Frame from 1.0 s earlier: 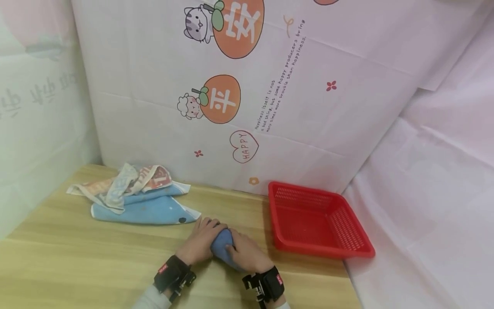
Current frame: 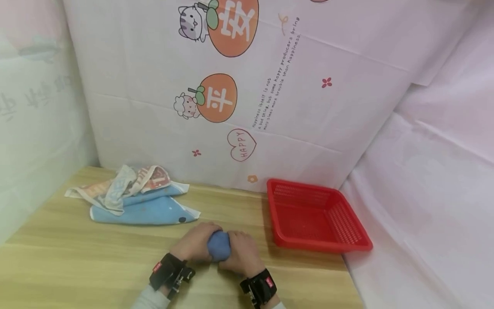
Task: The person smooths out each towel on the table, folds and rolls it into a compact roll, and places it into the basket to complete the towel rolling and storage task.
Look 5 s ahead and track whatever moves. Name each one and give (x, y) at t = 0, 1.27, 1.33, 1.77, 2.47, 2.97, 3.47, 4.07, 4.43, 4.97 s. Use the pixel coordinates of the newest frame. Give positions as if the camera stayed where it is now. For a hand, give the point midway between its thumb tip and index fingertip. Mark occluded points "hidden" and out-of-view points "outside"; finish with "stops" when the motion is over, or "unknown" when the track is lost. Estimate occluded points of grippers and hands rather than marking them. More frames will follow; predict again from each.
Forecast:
periwinkle blue towel: (219, 245) (304, 194) (301, 193) (293, 198) (279, 208) stops
light blue towel with white trim: (145, 209) (145, 209) (145, 209) (145, 209) (145, 209) (151, 205) (154, 201) (217, 213) (203, 229) (207, 249)
left hand: (223, 245) (291, 238) (291, 239) (291, 237) (231, 215) (163, 211) (150, 190) (214, 213) (208, 206) (207, 232)
right hand: (228, 250) (306, 203) (303, 204) unknown

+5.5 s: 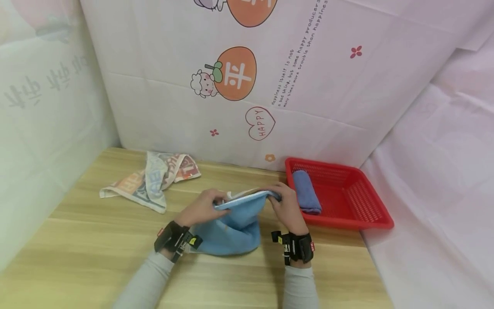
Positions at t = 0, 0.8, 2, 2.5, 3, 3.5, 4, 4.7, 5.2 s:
light blue towel with white trim: (235, 226) (215, 212) (212, 214) (213, 213) (210, 213) (210, 214) (210, 216) (212, 207) (209, 215)
left hand: (234, 209) (175, 182) (159, 220) (177, 210) (172, 178) (171, 174) (167, 174) (164, 165) (157, 195)
right hand: (269, 192) (294, 188) (272, 235) (260, 216) (264, 206) (264, 191) (270, 195) (279, 184) (279, 211)

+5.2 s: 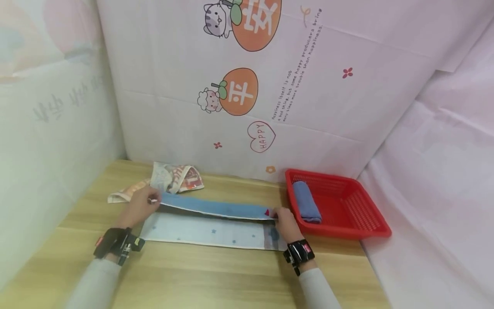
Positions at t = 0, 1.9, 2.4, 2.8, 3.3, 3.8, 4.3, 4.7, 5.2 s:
light blue towel with white trim: (214, 221) (214, 220) (212, 220) (206, 218) (222, 221) (216, 213) (215, 214) (229, 220) (240, 216)
left hand: (164, 201) (157, 212) (155, 211) (160, 183) (218, 179) (252, 199) (252, 197) (256, 203) (242, 200)
right hand: (279, 219) (261, 219) (260, 218) (250, 219) (236, 197) (249, 193) (247, 201) (249, 202) (268, 207)

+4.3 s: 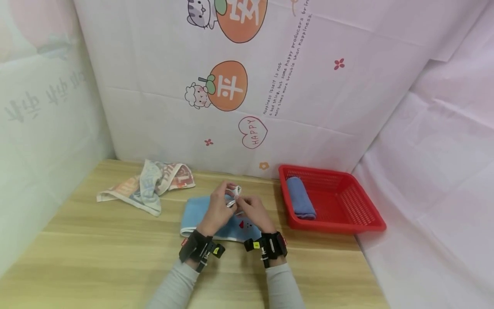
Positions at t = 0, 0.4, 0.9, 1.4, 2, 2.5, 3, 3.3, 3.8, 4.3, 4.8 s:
light blue towel with white trim: (205, 214) (220, 220) (232, 215) (234, 219) (234, 221) (236, 221) (229, 223) (226, 223) (230, 220) (232, 213) (232, 211)
left hand: (243, 195) (248, 201) (233, 199) (228, 208) (224, 212) (222, 231) (209, 224) (208, 229) (217, 223) (221, 230) (237, 233)
right hand: (238, 199) (241, 200) (260, 204) (271, 217) (270, 222) (268, 221) (265, 225) (261, 234) (265, 219) (241, 227) (243, 209)

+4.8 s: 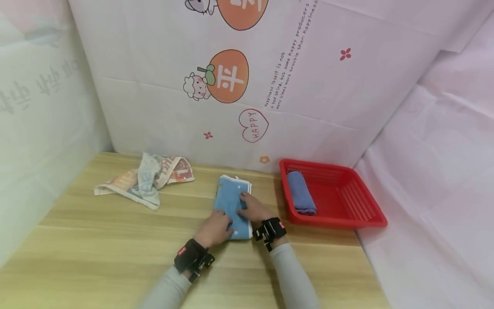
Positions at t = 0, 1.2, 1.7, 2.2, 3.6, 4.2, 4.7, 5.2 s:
left hand: (236, 229) (228, 231) (231, 225) (232, 222) (235, 217) (234, 219) (233, 223) (234, 216)
right hand: (243, 204) (239, 234) (243, 227) (241, 227) (240, 220) (240, 223) (238, 216) (238, 222)

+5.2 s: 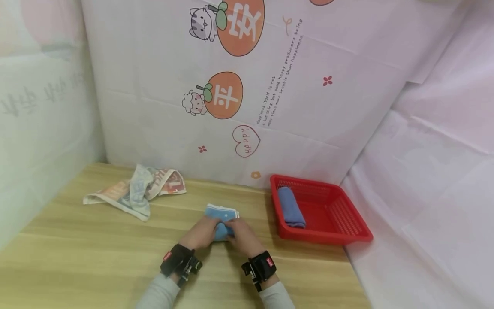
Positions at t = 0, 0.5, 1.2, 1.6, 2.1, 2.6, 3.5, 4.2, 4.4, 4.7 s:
light blue towel with white trim: (222, 222) (223, 230) (220, 230) (221, 236) (221, 231) (221, 234) (243, 214) (318, 194) (316, 194) (306, 198)
left hand: (225, 226) (226, 231) (226, 224) (227, 233) (227, 227) (223, 234) (247, 212) (293, 212) (292, 217) (292, 219)
right hand: (228, 233) (228, 226) (223, 228) (226, 226) (227, 229) (227, 233) (248, 220) (324, 200) (321, 200) (312, 205)

